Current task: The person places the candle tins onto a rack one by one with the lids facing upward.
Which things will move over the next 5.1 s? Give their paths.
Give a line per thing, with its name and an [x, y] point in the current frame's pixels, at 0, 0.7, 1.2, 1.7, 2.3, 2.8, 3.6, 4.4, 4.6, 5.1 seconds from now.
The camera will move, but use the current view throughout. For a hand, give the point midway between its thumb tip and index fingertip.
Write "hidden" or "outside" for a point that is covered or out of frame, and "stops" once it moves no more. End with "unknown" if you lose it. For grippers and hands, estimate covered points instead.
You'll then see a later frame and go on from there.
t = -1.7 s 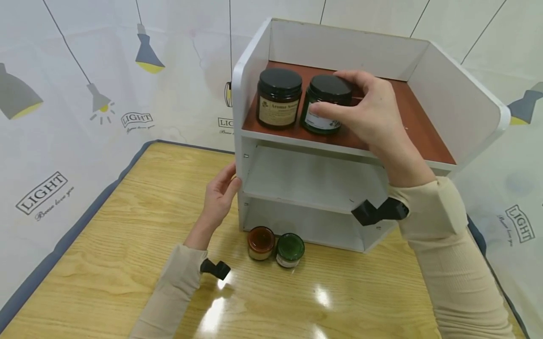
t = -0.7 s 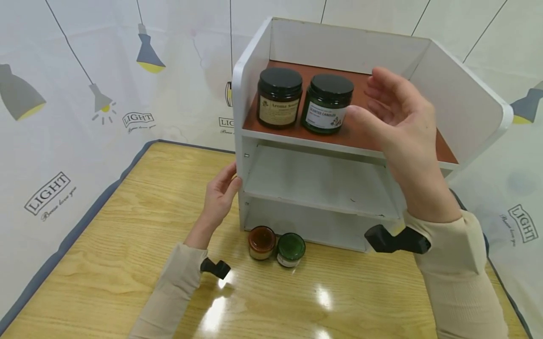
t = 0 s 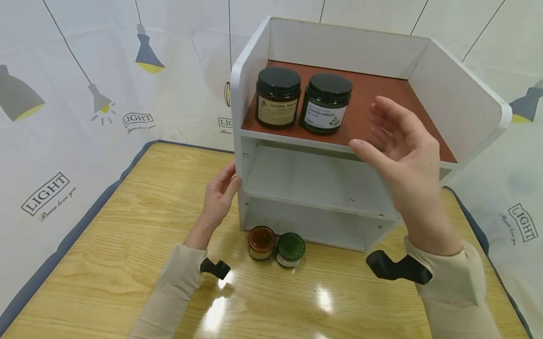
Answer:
right hand: [359, 125] [352, 157] [345, 177] [335, 193] [327, 204] [318, 216] [309, 232] [302, 241] [300, 244] [295, 249]

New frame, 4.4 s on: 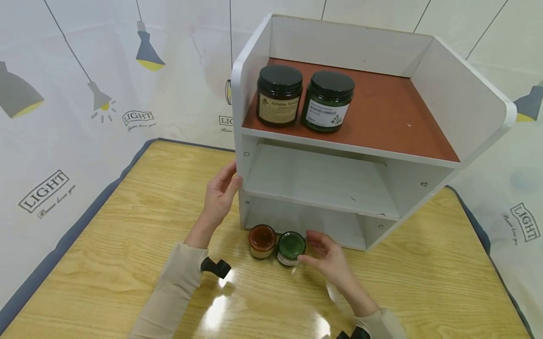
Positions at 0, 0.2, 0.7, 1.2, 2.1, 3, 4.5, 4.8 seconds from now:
green glass candle jar with black lid and white label: [291, 249] [291, 249] [291, 249] [291, 248] [291, 248] [293, 250] [307, 245] [309, 244]
right hand: [302, 240] [301, 243] [296, 248] [291, 248] [290, 248] [291, 248] [304, 244] [307, 243]

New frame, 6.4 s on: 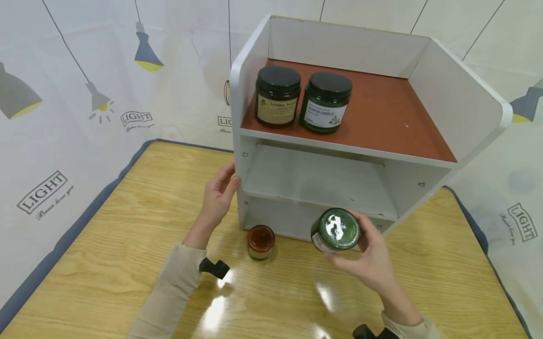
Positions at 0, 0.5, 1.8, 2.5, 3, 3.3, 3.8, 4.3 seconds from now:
green glass candle jar with black lid and white label: [336, 232] [346, 226] [376, 199] [390, 189] [398, 185] [412, 175] [430, 165] [429, 148]
right hand: [330, 230] [338, 224] [366, 202] [379, 194] [393, 186] [408, 177] [424, 166] [430, 143]

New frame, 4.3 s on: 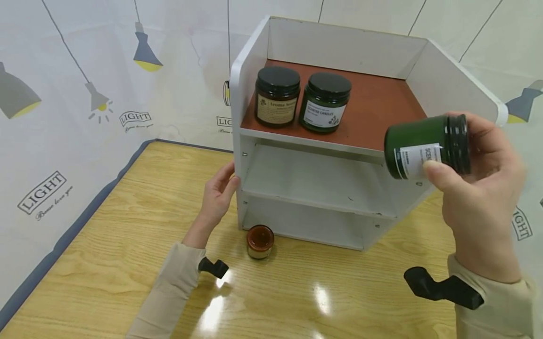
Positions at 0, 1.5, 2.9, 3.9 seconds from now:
green glass candle jar with black lid and white label: [427, 148] [391, 110] [373, 113] [374, 112]
right hand: [427, 143] [387, 101] [370, 103] [395, 109]

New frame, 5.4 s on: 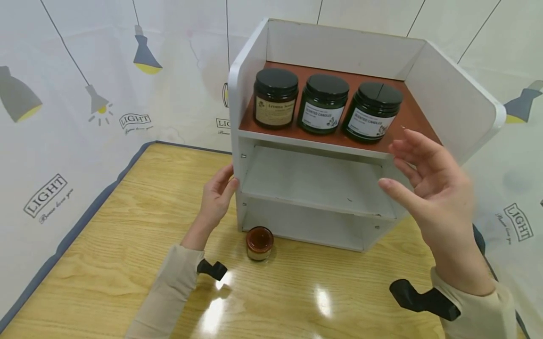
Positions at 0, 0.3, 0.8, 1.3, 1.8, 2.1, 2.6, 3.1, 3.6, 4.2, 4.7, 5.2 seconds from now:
right hand: [387, 160] [376, 169] [359, 184] [340, 198] [322, 207] [315, 211] [301, 221] [295, 226] [288, 228] [280, 232] [275, 234] [270, 236]

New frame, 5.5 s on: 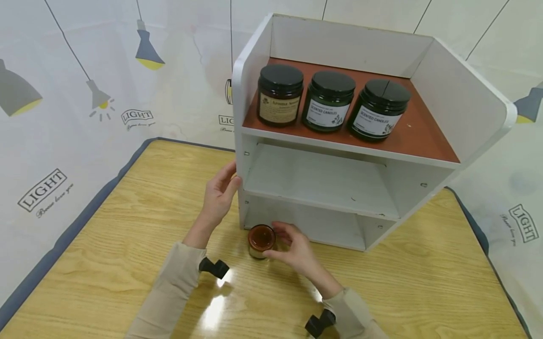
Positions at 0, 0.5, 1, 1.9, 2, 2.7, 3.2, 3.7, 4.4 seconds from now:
amber glass candle jar with tan label: [261, 241] [261, 241] [262, 241] [263, 244] [264, 244] [277, 236] [282, 235] [289, 233] [303, 231]
right hand: [269, 235] [265, 235] [263, 238] [262, 240] [263, 240] [273, 233] [279, 232] [286, 232] [299, 229]

